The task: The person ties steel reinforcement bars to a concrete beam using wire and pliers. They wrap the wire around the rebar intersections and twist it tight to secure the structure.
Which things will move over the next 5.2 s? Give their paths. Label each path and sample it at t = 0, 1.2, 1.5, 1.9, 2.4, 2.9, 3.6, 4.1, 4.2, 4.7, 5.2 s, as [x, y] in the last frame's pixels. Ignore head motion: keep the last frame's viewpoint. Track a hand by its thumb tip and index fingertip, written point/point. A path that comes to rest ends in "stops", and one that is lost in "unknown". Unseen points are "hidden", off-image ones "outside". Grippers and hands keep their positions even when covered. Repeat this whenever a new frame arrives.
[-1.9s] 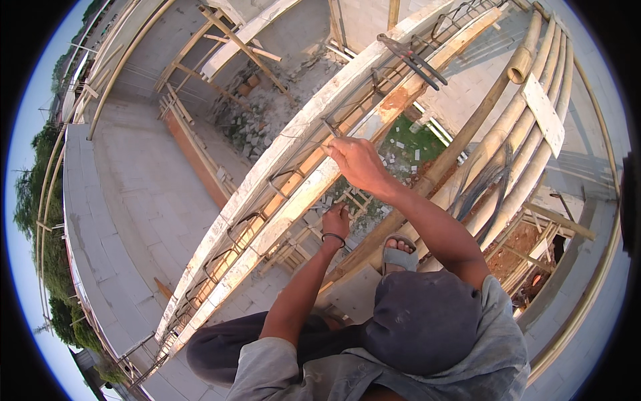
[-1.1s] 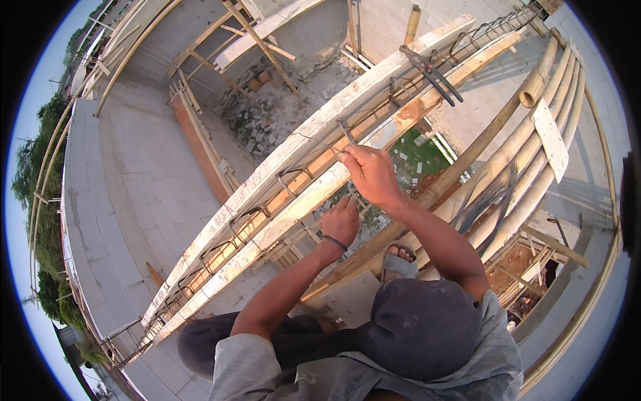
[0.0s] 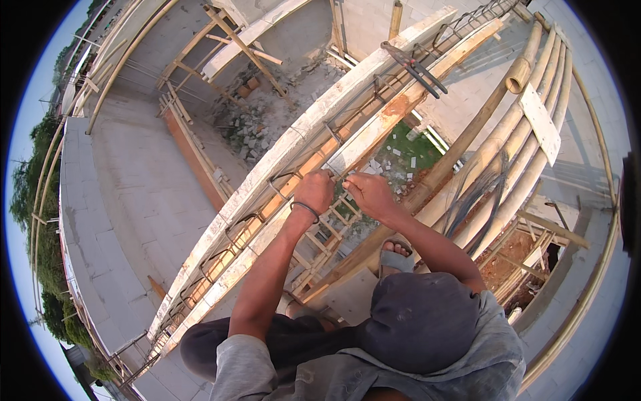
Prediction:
long black-handled pincer pliers: [413, 66] [413, 66] [404, 61] [405, 59] [374, 176] [369, 183] [362, 193] [385, 206] [391, 198] [393, 157] [388, 199]
left hand: [333, 180]/[330, 178] [347, 194]/[346, 187] [322, 134]/[308, 114] [310, 141]/[290, 119] [320, 142]/[300, 120] [351, 203]/[346, 205] [375, 216]/[372, 206] [397, 200]/[398, 194] [399, 193]/[400, 183] [401, 190]/[398, 160] [393, 195]/[397, 182]
right hand: [345, 184]/[350, 183] [352, 217]/[355, 215] [410, 81]/[420, 71] [412, 78]/[421, 73] [410, 181]/[402, 164] [405, 196]/[388, 168] [402, 211]/[391, 186] [408, 223]/[414, 197] [419, 201]/[419, 181] [417, 159]/[414, 146] [418, 212]/[415, 195]

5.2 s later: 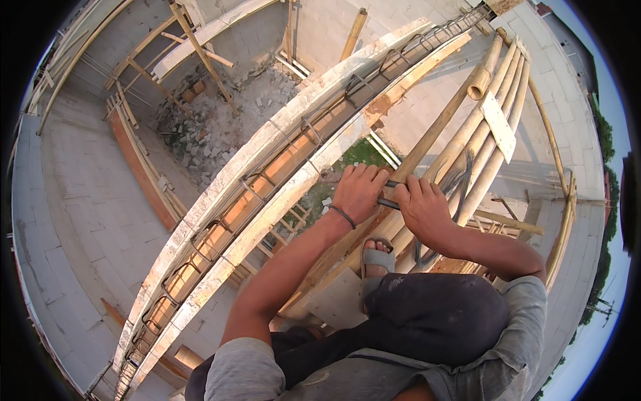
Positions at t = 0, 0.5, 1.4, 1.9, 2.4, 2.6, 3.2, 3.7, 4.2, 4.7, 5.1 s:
long black-handled pincer pliers: [387, 192] [376, 187] [385, 217] [390, 186] [391, 152] [386, 200] [384, 199] [378, 195] [386, 148] [386, 215] [394, 182]
left hand: [377, 192]/[383, 178] [374, 184]/[374, 162] [378, 217]/[388, 195] [386, 181]/[384, 173] [384, 162]/[387, 141] [376, 194]/[383, 174] [374, 191]/[378, 168] [373, 190]/[377, 180] [388, 181]/[389, 146] [378, 208]/[386, 193] [389, 174]/[389, 169]
right hand: [406, 206]/[403, 190] [389, 203]/[391, 177] [391, 234]/[387, 219] [400, 194]/[405, 175] [400, 150]/[398, 145] [397, 217]/[395, 205] [394, 193]/[396, 182] [400, 201]/[396, 177] [394, 145]/[385, 139] [391, 228]/[396, 222] [410, 180]/[408, 168]

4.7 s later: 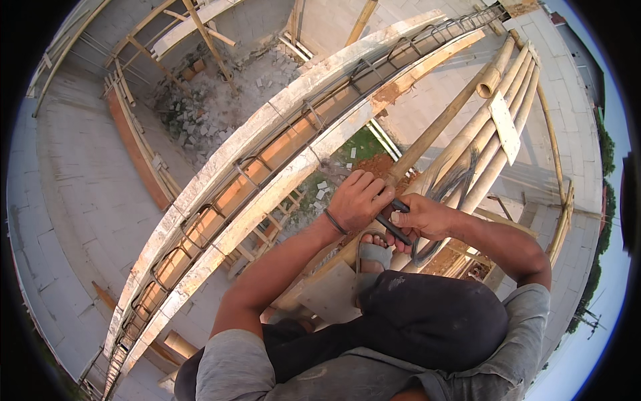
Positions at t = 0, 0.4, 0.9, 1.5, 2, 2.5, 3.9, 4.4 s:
long black-handled pincer pliers: [387, 211] [398, 176] [396, 140] [387, 205] [387, 184] [390, 177] [383, 184] [389, 129]
left hand: [379, 201]/[388, 186] [393, 167]/[393, 161] [388, 139]/[385, 134] [379, 198]/[383, 190] [380, 181]/[386, 157] [388, 176]/[385, 166] [386, 179]/[383, 162] [395, 141]/[381, 129]
right hand: [392, 225]/[397, 218] [415, 175]/[413, 162] [403, 138]/[401, 130] [388, 224]/[392, 216] [402, 196]/[408, 188] [410, 186]/[410, 171] [401, 198]/[404, 172] [405, 120]/[399, 115]

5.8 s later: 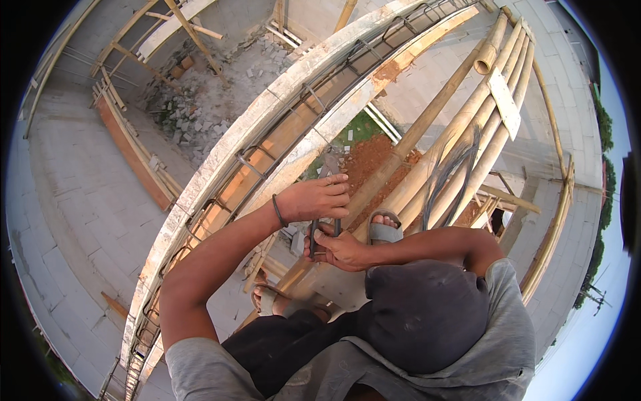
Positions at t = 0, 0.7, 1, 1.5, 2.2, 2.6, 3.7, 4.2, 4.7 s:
long black-handled pincer pliers: [324, 219] [402, 176] [400, 150] [401, 143] [372, 178] [392, 194] [389, 173] [377, 151] [377, 146]
left hand: [334, 208]/[339, 208] [393, 171]/[398, 156] [394, 149]/[395, 134] [396, 155]/[394, 138] [322, 145]/[306, 137] [345, 145]/[316, 142] [301, 128]/[271, 117] [260, 99]/[264, 117] [274, 112]/[274, 132]
right hand: [317, 233]/[310, 233] [408, 191]/[412, 184] [416, 154]/[422, 165] [420, 166]/[423, 138] [394, 201]/[385, 207] [409, 219]/[396, 223] [394, 189]/[394, 193] [380, 156]/[376, 161] [375, 157]/[373, 151]

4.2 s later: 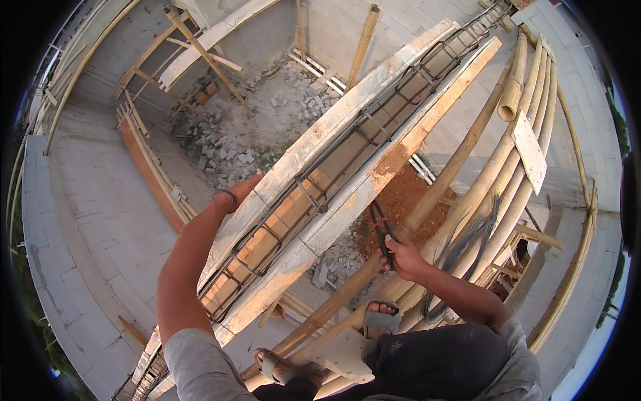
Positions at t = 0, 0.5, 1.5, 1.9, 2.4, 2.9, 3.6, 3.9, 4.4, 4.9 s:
long black-handled pincer pliers: [384, 231] [383, 226] [407, 232] [423, 228] [267, 92] [294, 152] [257, 156] [275, 176] [263, 193] [258, 189]
left hand: [262, 171]/[270, 185] [279, 183]/[281, 199] [218, 222]/[227, 233] [231, 227]/[234, 231] [246, 247]/[215, 234] [303, 293]/[274, 263] stops
right hand: [386, 237]/[382, 241] [380, 240]/[379, 230] [408, 244]/[405, 234] [421, 250]/[422, 235] [310, 97]/[281, 79] [292, 142]/[295, 140] [266, 140]/[262, 143] [277, 159]/[278, 162] [271, 172]/[273, 174] [265, 173]/[265, 170]

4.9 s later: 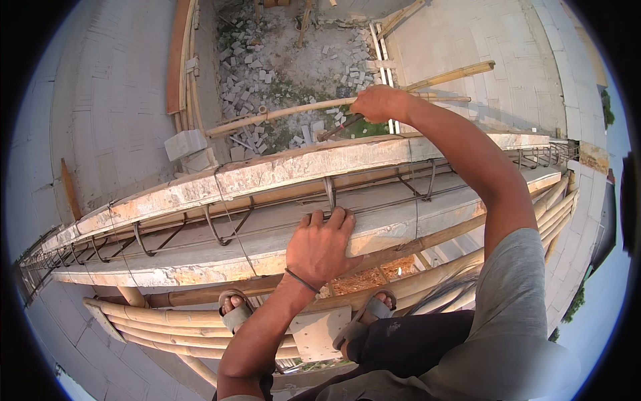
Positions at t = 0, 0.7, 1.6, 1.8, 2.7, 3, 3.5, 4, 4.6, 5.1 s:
long black-handled pincer pliers: [346, 123] [436, 89] [430, 89] [424, 84] [492, 179] [480, 173] [408, 271] [399, 273] [405, 283] [412, 274]
left hand: [354, 257]/[347, 217] [353, 266]/[345, 222] [346, 267]/[342, 223] [340, 260]/[337, 217] [340, 242]/[330, 199] [341, 230]/[329, 198] [378, 272]/[371, 252] [392, 265]/[379, 266] [415, 246]/[406, 262] [425, 251]/[419, 263]
right hand: [367, 116]/[366, 113] [448, 122]/[455, 101] [443, 119]/[451, 101] [437, 116]/[445, 100] [485, 212]/[493, 202] [477, 204]/[487, 193] [410, 306]/[401, 296] [411, 304]/[395, 290] [391, 307]/[408, 283] [405, 299]/[428, 287]

